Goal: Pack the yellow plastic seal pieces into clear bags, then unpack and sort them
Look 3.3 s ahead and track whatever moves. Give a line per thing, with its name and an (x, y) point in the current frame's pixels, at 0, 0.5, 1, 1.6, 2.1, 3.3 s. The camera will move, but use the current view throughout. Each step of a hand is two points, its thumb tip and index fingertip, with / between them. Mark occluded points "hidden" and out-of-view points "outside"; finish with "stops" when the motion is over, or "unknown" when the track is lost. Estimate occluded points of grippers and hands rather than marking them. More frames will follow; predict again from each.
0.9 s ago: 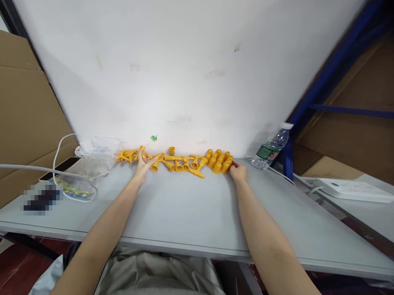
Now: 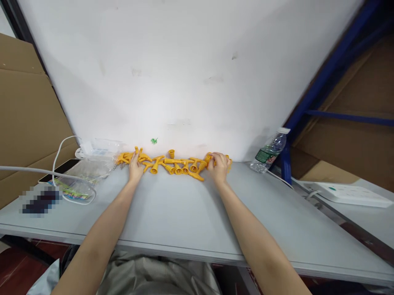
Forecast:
yellow T-handle corkscrew: (159, 160) (159, 160) (159, 160) (157, 156) (163, 150) (162, 165)
yellow plastic cap: (154, 170) (154, 170) (154, 170) (155, 167) (168, 164) (174, 166)
left hand: (139, 164)/(140, 151) (142, 163)/(145, 156) (143, 159)/(145, 156) (158, 161)/(156, 158) (167, 164)/(160, 153) (161, 168)/(161, 161)
right hand: (213, 159)/(208, 155) (186, 169)/(182, 166) (184, 170)/(181, 169) (174, 167)/(170, 165) (166, 168)/(163, 162) (174, 167)/(170, 162)

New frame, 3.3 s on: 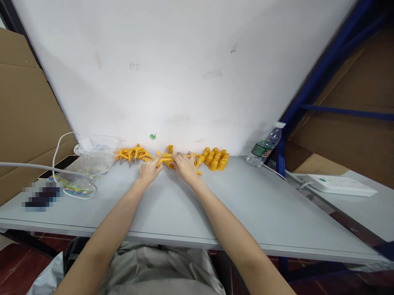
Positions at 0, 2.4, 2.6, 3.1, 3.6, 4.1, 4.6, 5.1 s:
yellow T-handle corkscrew: (161, 161) (136, 147) (138, 145) (139, 149) (137, 148) hidden hidden hidden
yellow plastic cap: (173, 161) (230, 164) stops
left hand: (160, 163)/(160, 156) (139, 154)/(142, 146) (138, 152)/(143, 145) (143, 157)/(143, 153) unknown
right hand: (172, 162)/(169, 157) (230, 166)/(236, 161) (229, 163)/(234, 156) (181, 161)/(180, 156) (170, 170)/(169, 166) (174, 164)/(169, 162) stops

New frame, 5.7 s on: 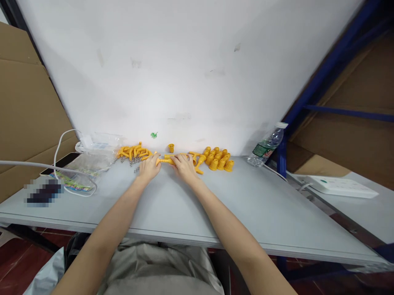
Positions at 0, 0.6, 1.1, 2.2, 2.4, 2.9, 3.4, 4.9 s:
yellow T-handle corkscrew: (159, 161) (159, 161) (158, 161) (146, 152) (145, 152) (145, 152) (146, 151) hidden
yellow plastic cap: (172, 161) (173, 163) (177, 162) (241, 165) (234, 162) stops
yellow plastic cap: (171, 147) (171, 147) (171, 147) (171, 147) (171, 147) (171, 147) (171, 147) (179, 154)
left hand: (158, 163)/(159, 155) (157, 163)/(158, 156) (156, 163)/(156, 156) (146, 160)/(143, 145) (144, 157)/(141, 144) (143, 155)/(144, 145) (147, 153)/(150, 151) (170, 158)/(179, 149)
right hand: (172, 163)/(169, 157) (172, 164)/(170, 160) (178, 161)/(175, 160) (238, 165)/(242, 161) (236, 165)/(235, 162) (237, 163)/(237, 158) (236, 163)/(236, 159) (180, 154)/(180, 147)

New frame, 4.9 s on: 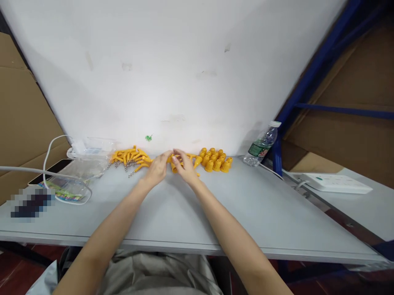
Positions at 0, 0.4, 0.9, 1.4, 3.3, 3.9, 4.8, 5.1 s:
yellow T-handle corkscrew: (169, 159) (154, 160) (153, 157) (154, 162) (143, 160) (144, 156) stops
yellow plastic cap: (174, 157) (165, 164) (168, 159) (169, 162) (215, 171) stops
left hand: (164, 162)/(173, 152) (153, 161)/(162, 155) (153, 160)/(156, 155) (155, 164)/(155, 158) (146, 166)/(144, 156) (145, 165)/(145, 157) (165, 163)/(165, 161) (161, 158)/(165, 163)
right hand: (174, 158)/(174, 150) (163, 167)/(163, 159) (173, 163)/(167, 158) (174, 164)/(170, 161) (211, 165)/(216, 162) (174, 169)/(174, 165) (170, 172)/(169, 165) (168, 165)/(167, 163)

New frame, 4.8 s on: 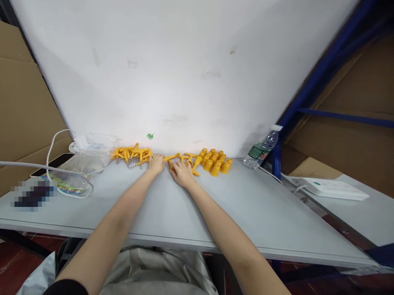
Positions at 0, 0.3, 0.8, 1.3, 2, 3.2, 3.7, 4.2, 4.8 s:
yellow T-handle corkscrew: (178, 156) (177, 153) (160, 153) (157, 155) (157, 165) (163, 169) (164, 168) (154, 162) (144, 149)
yellow plastic cap: (166, 159) (164, 162) (169, 165) (168, 166) (172, 163) (182, 156) (206, 164) (210, 171) (221, 173)
left hand: (165, 161)/(165, 160) (162, 156)/(166, 161) (157, 161)/(158, 153) (154, 160)/(159, 149) (158, 169)/(161, 161) (164, 168)/(163, 168) (163, 167)/(162, 170) (156, 162)/(156, 159) (146, 159)/(148, 148)
right hand: (171, 170)/(169, 164) (169, 163)/(167, 161) (164, 164)/(162, 160) (166, 165)/(162, 161) (172, 163)/(169, 164) (186, 157)/(180, 154) (204, 158)/(207, 157) (208, 166)/(211, 161) (179, 164)/(179, 160)

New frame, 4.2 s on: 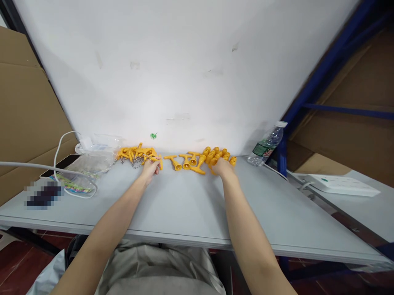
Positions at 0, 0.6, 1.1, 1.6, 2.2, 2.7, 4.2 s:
yellow T-handle corkscrew: (159, 161) (148, 149) (146, 150) hidden hidden hidden hidden
yellow plastic cap: (214, 170) (225, 171) stops
yellow T-handle corkscrew: (171, 158) (171, 158) (171, 159) (172, 148) (166, 148) (163, 159) (162, 163)
yellow plastic cap: (177, 166) (177, 166) (178, 167) (181, 159) (178, 158) (176, 163) (177, 162)
left hand: (160, 161)/(160, 159) (150, 158)/(152, 147) (151, 154)/(151, 148) (149, 151)/(146, 143) (158, 155)/(167, 146) (162, 163)/(164, 159) (161, 166)/(163, 160)
right hand: (212, 164)/(215, 159) (183, 163)/(183, 159) (176, 169)/(175, 164) (181, 163)/(179, 154) (182, 163)/(175, 154) (175, 166)/(173, 160) (178, 162)/(174, 161)

